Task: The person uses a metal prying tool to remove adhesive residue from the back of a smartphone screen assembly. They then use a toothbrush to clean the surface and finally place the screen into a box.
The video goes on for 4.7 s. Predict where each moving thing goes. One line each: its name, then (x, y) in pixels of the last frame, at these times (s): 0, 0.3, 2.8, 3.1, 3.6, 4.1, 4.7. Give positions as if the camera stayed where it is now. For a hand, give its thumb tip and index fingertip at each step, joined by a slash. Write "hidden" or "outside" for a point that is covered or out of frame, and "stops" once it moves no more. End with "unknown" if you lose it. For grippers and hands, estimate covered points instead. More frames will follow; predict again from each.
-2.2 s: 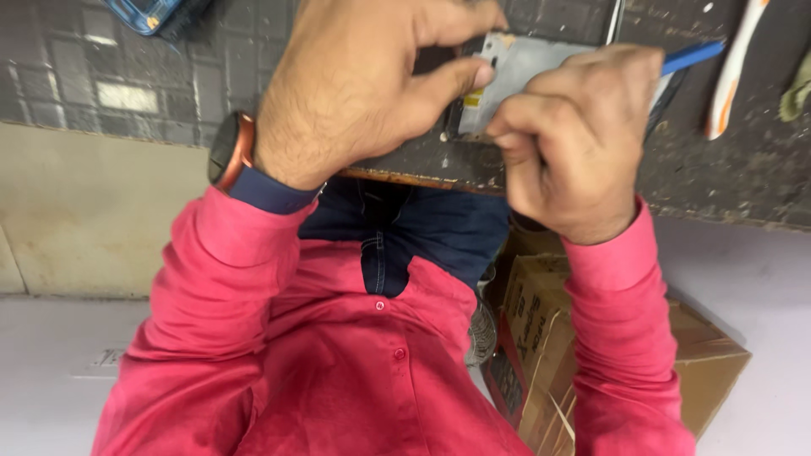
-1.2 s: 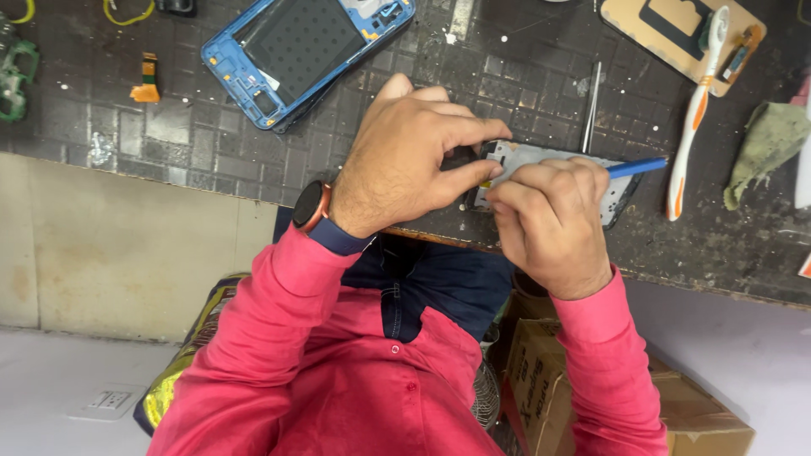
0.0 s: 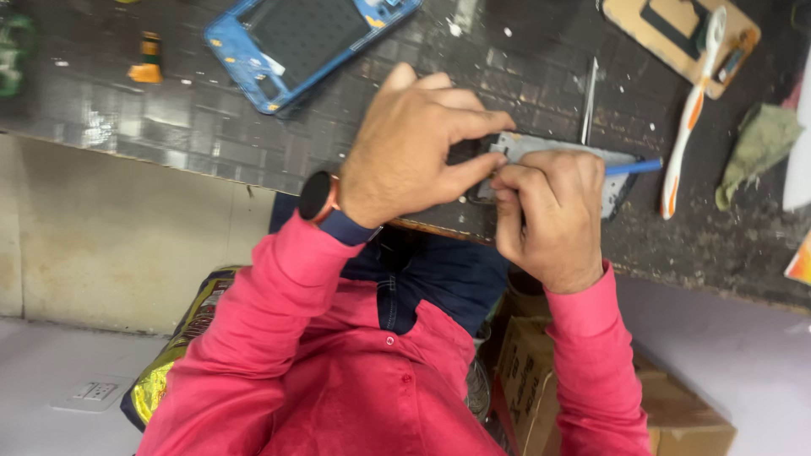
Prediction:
smartphone screen assembly: (554, 162) (541, 158) (541, 158) (540, 161) (528, 174) (528, 186) (520, 198)
blue utility knife: (615, 168) (607, 174) (634, 168) (657, 169) (684, 208) (677, 224) hidden
left hand: (496, 161)/(505, 123) (447, 151)/(411, 79) outside (498, 176)/(509, 88) (483, 195)/(503, 107) (489, 174)/(497, 130) (478, 185)/(494, 153)
right hand: (503, 186)/(502, 180) (502, 177)/(504, 170) (511, 181)/(516, 169) (540, 177)/(547, 183) (641, 239)/(642, 244) (642, 255)/(644, 262) (713, 263)/(696, 265)

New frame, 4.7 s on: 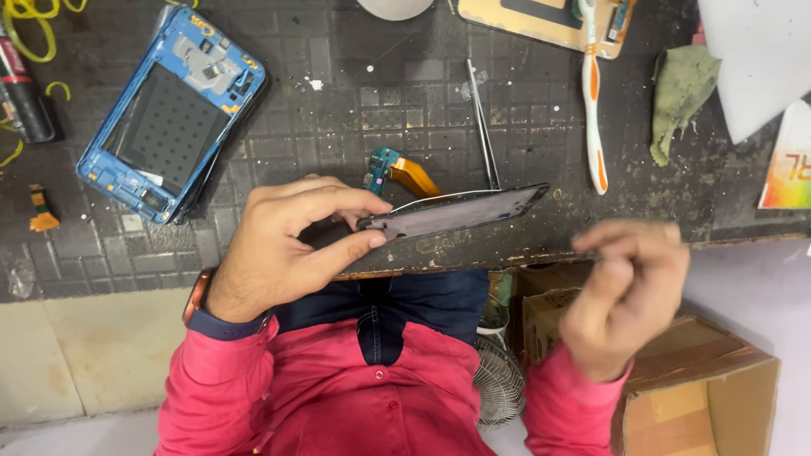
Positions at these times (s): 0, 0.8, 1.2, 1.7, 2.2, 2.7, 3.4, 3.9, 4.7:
smartphone screen assembly: (454, 213) (451, 204) (455, 195) (454, 198) (455, 198) (456, 197) (453, 199) stops
blue utility knife: hidden hidden (496, 216) (478, 213) (468, 216) (462, 211) (466, 204) (456, 195) (624, 229)
left hand: (375, 240)/(378, 207) (381, 213)/(378, 177) (391, 206)/(384, 174) (391, 207)/(377, 177) (394, 204)/(380, 175) (389, 212)/(380, 184) stops
right hand: (621, 255)/(612, 256) (536, 126)/(538, 116) (411, 250)/(396, 247) (400, 247)/(389, 245) (392, 243)/(384, 246) (398, 255)/(379, 249) (403, 246)/(392, 243) (409, 244)/(389, 247) (539, 201)/(546, 211)

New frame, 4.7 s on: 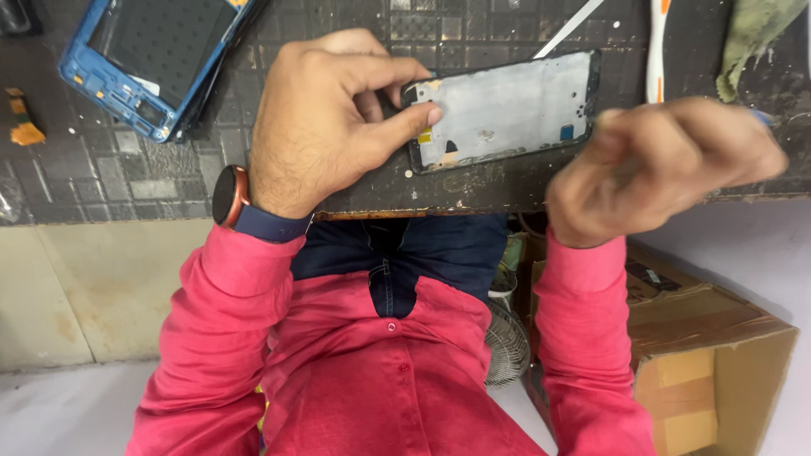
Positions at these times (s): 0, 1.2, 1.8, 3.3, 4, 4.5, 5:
smartphone screen assembly: (502, 114) (549, 112) (542, 114) (412, 79) (431, 93) (436, 41) (388, 54)
blue utility knife: (758, 118) (721, 60) stops
metal tweezers: hidden (564, 27) outside hidden hidden outside (742, 13)
left hand: (429, 111)/(421, 78) (488, 162)/(526, 52) (487, 150)/(550, 5) (423, 93)/(404, 4) (470, 133)/(449, 44) (464, 45)/outside (439, 62)/(408, 37)
right hand: (613, 107)/(623, 117) (596, 41)/(598, 26) outside outside outside outside outside

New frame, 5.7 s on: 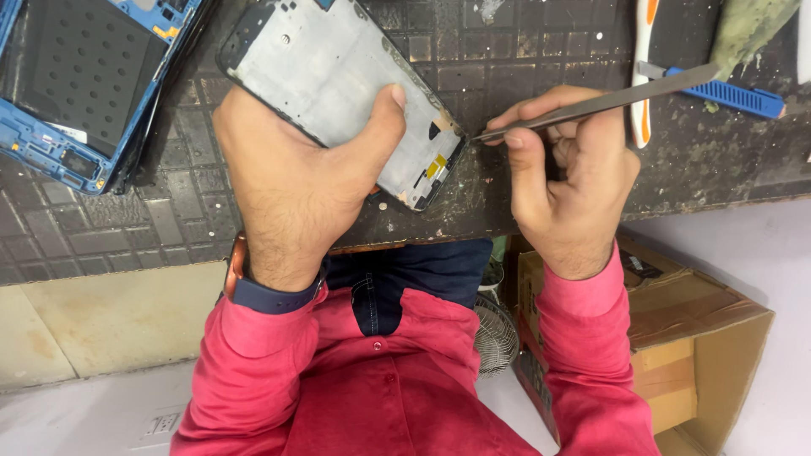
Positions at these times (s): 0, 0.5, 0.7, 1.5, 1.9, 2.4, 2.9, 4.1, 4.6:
smartphone screen assembly: (342, 99) (340, 102) (340, 99) (358, 134) (360, 130) (362, 130) (362, 127) (368, 121) (374, 121)
metal tweezers: (596, 104) (590, 125) (586, 138) (549, 203) (553, 205) (545, 222) (529, 277) (491, 296) (477, 308)
left hand: (397, 86)/(356, 57) (392, 87)/(354, 50) (395, 84)/(355, 43) (389, 142)/(359, 90) (385, 136)/(348, 79) (394, 128)/(351, 75) (396, 121)/(354, 74) (399, 130)/(364, 84) (402, 121)/(359, 74)
right hand: (517, 125)/(542, 105) (507, 123)/(533, 116) (504, 130)/(529, 125) (481, 204)/(491, 199) (480, 202)/(490, 202) (468, 203)/(474, 207) (466, 243)/(486, 230) (453, 228)/(466, 236) (454, 236)/(457, 245)

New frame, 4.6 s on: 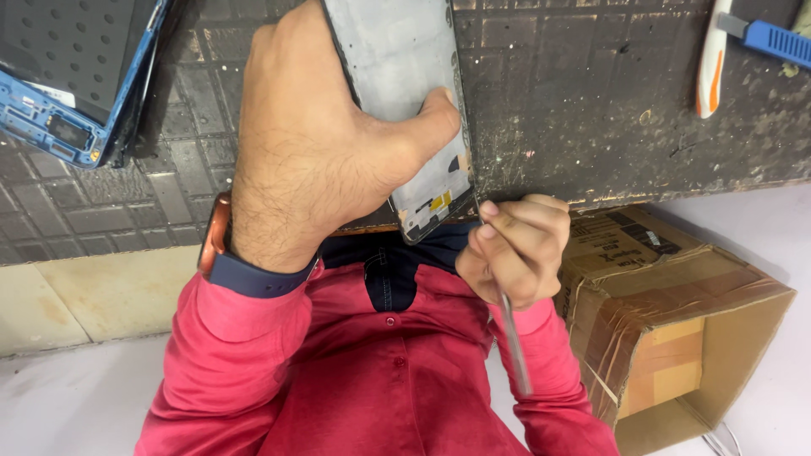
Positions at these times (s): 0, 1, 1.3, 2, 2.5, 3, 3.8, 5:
smartphone screen assembly: (403, 86) (402, 85) (398, 83) (407, 81) (408, 82) (417, 85) (417, 84) (423, 91)
metal tweezers: (504, 299) (496, 297) (543, 291) (556, 286) (554, 285) (496, 291) (529, 290) (513, 289)
left hand: (437, 88)/(387, 26) (432, 98)/(393, 30) (439, 91)/(396, 29) (449, 88)/(410, 29) (444, 90)/(410, 26) (450, 94)/(405, 22) (458, 88)/(416, 30) (443, 99)/(386, 25)
right hand: (481, 219)/(487, 231) (485, 210)/(481, 221) (484, 207)/(501, 210) (516, 251)/(552, 249) (519, 247)/(555, 247) (481, 241)/(500, 238) (497, 240)/(525, 238) (491, 227)/(507, 237)

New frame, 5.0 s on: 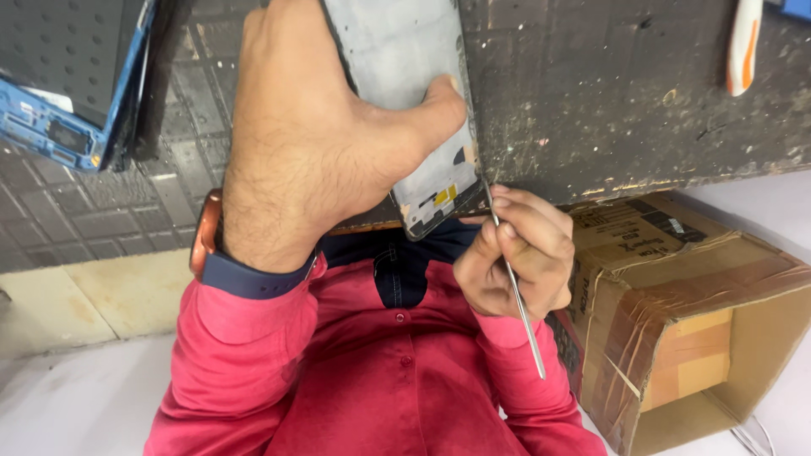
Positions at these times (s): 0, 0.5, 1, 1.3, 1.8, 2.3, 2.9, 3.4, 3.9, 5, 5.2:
smartphone screen assembly: (405, 76) (387, 83) (393, 75) (394, 80) (391, 81) (398, 82) (395, 80) (396, 77) (395, 78) (399, 80) (400, 83)
metal tweezers: (513, 279) (542, 283) (551, 284) (526, 267) (523, 275) (525, 273) (555, 297) (531, 273) (542, 272) (529, 276) (524, 274)
left hand: (428, 83)/(360, 7) (426, 94)/(371, 24) (406, 91)/(344, 12) (410, 88)/(354, 19) (407, 90)/(354, 17) (412, 90)/(354, 9) (418, 87)/(357, 13) (413, 85)/(351, 7) (414, 86)/(347, 8) (426, 88)/(370, 19) (427, 87)/(371, 21)
right hand: (488, 215)/(504, 225) (492, 218)/(524, 215) (492, 211)/(521, 220) (485, 203)/(510, 215) (483, 200)/(504, 221) (483, 194)/(507, 213) (485, 210)/(513, 224) (485, 208)/(512, 222) (486, 212)/(517, 222) (485, 205)/(511, 215) (488, 193)/(506, 210)

